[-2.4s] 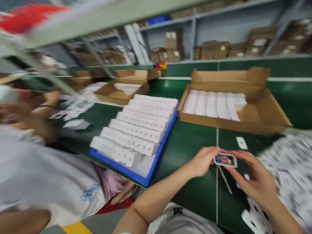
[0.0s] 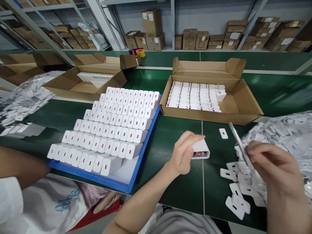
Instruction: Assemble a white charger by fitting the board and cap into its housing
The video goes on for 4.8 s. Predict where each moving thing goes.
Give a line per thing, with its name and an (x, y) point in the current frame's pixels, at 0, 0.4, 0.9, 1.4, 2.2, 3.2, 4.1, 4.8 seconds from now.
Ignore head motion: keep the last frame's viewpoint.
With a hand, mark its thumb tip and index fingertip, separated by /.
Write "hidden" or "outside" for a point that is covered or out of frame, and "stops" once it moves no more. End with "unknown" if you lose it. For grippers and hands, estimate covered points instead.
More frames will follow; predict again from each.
white charger housing with circuit board: (200, 151) (198, 145) (195, 144) (194, 143) (205, 153) (206, 154) stops
metal tweezers: (242, 148) (192, 179) (184, 184) (199, 174) (248, 164) (242, 156) (246, 157) (251, 162)
left hand: (192, 149)/(206, 140) (190, 140)/(202, 136) (186, 139)/(200, 134) (186, 138)/(199, 134) (198, 148)/(209, 143) (199, 149)/(210, 144) (199, 150)/(211, 144) (201, 151)/(212, 145)
right hand: (250, 152)/(246, 154) (208, 162)/(202, 156) (207, 174)/(197, 176) (209, 175)/(198, 175) (239, 164)/(240, 164) (236, 156)/(237, 155) (237, 157)/(238, 155) (235, 161)/(237, 159)

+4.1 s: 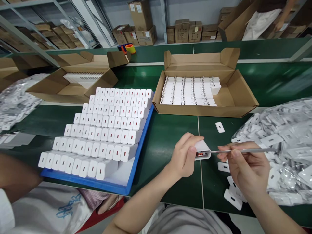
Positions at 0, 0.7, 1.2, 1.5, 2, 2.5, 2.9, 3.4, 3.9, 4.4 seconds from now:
metal tweezers: (241, 151) (247, 157) (247, 156) (253, 160) (247, 155) (249, 157) (251, 158) (202, 153) (204, 137) (204, 137)
left hand: (194, 147)/(206, 140) (196, 149)/(208, 141) (195, 147)/(208, 141) (194, 143)/(207, 141) (195, 144)/(207, 142) (193, 143)/(206, 142) (192, 143)/(205, 141) (191, 145)/(206, 141) (194, 141)/(208, 144) (209, 147)/(212, 144)
right hand: (233, 151)/(233, 149) (231, 156)/(233, 154) (231, 157)/(233, 154) (237, 158)/(239, 157) (231, 154)/(234, 153) (234, 156)/(236, 154) (239, 156)/(243, 154) (212, 152)/(199, 146) (209, 158)/(207, 147) (210, 156)/(210, 145)

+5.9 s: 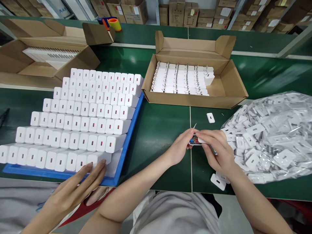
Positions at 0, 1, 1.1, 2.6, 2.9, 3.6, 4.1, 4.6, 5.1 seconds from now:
white charger housing with circuit board: (196, 140) (180, 126) (178, 125) (196, 139) (198, 139) (199, 141) (199, 139) (198, 139) (190, 135)
metal tweezers: (195, 127) (187, 138) (189, 140) (224, 137) (231, 135) (229, 136) (242, 143) (230, 138) (198, 148)
left hand: (192, 128)/(201, 136) (172, 116)/(182, 123) (168, 115)/(178, 121) (191, 124)/(198, 139) (192, 128)/(201, 140) (194, 132)/(202, 136) (194, 132)/(201, 134) (194, 132)/(200, 135) (180, 126)/(194, 130)
right hand: (205, 144)/(197, 136) (196, 144)/(181, 139) (194, 145)/(182, 144) (217, 139)/(224, 138) (229, 137)/(236, 136) (222, 136)/(229, 134) (225, 139)/(234, 139) (216, 138)/(222, 136) (201, 139)/(191, 138)

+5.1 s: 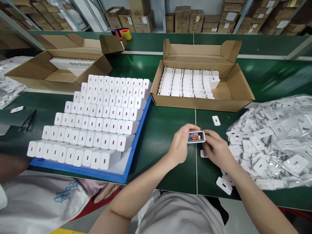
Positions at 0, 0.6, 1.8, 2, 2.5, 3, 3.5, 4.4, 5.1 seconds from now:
white charger housing with circuit board: (196, 136) (195, 135) (202, 142) (204, 143) (204, 143) (194, 135) (200, 141) (204, 141) (192, 131)
metal tweezers: (204, 149) (185, 129) stops
white charger cap with USB slot: (204, 153) (209, 149) (219, 150) (215, 148) (208, 145) (203, 143) (205, 142) (204, 143) (192, 129)
left hand: (186, 127)/(200, 131) (185, 125)/(200, 131) (195, 134)/(206, 136) (198, 136)/(207, 138) (198, 135)/(207, 138) (183, 123)/(199, 130) (193, 131)/(206, 138) (200, 135)/(208, 139) (183, 121)/(194, 128)
right hand: (206, 141)/(197, 139) (210, 154)/(208, 149) (215, 142)/(211, 133) (204, 150)/(203, 145) (205, 148)/(201, 144) (206, 145)/(200, 139) (210, 149)/(205, 148) (210, 144)/(206, 133) (203, 140)/(195, 131)

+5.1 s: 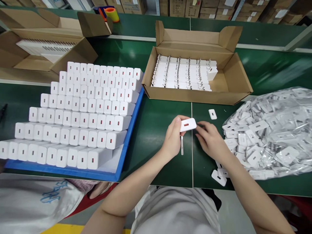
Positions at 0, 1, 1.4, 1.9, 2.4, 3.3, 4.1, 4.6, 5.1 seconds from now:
white charger housing with circuit board: (188, 125) (187, 124) (191, 128) (192, 128) (193, 129) (201, 138) (206, 138) (195, 156) (175, 151)
metal tweezers: (182, 143) (218, 140) (221, 141) (222, 141) (221, 140) hidden hidden hidden (205, 138)
white charger cap with USB slot: (188, 124) (187, 124) (191, 128) (192, 128) (193, 129) (200, 140) (207, 140) (197, 159) (179, 153)
left hand: (179, 115)/(190, 123) (178, 116)/(189, 123) (182, 120)/(193, 126) (183, 120)/(193, 127) (184, 120)/(194, 127) (197, 134)/(205, 133) (207, 139)/(209, 131) (195, 166)/(190, 143) (177, 158)/(171, 143)
right hand: (199, 134)/(191, 125) (223, 148)/(221, 143) (224, 145)/(218, 139) (223, 143)/(218, 138) (221, 141)/(215, 138) (204, 142)/(200, 130) (212, 140)/(208, 132) unknown

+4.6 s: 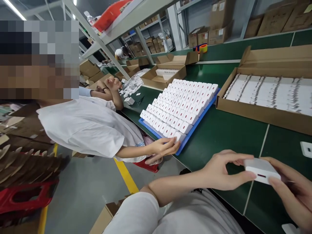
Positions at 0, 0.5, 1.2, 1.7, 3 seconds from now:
white charger housing with circuit board: (261, 170) (233, 157) (226, 165) (227, 169) (216, 159)
metal tweezers: hidden (283, 165) (252, 158) (261, 167) (261, 167)
white charger cap with USB slot: (262, 176) (236, 161) (226, 172) (229, 177) (219, 166)
open cardboard box of charger housings: (275, 92) (275, 92) (275, 92) (290, 94) (300, 115)
left hand: (259, 179)/(256, 157) (235, 164)/(230, 149) (217, 169)/(225, 156) (221, 174)/(226, 162) (212, 164)/(214, 153)

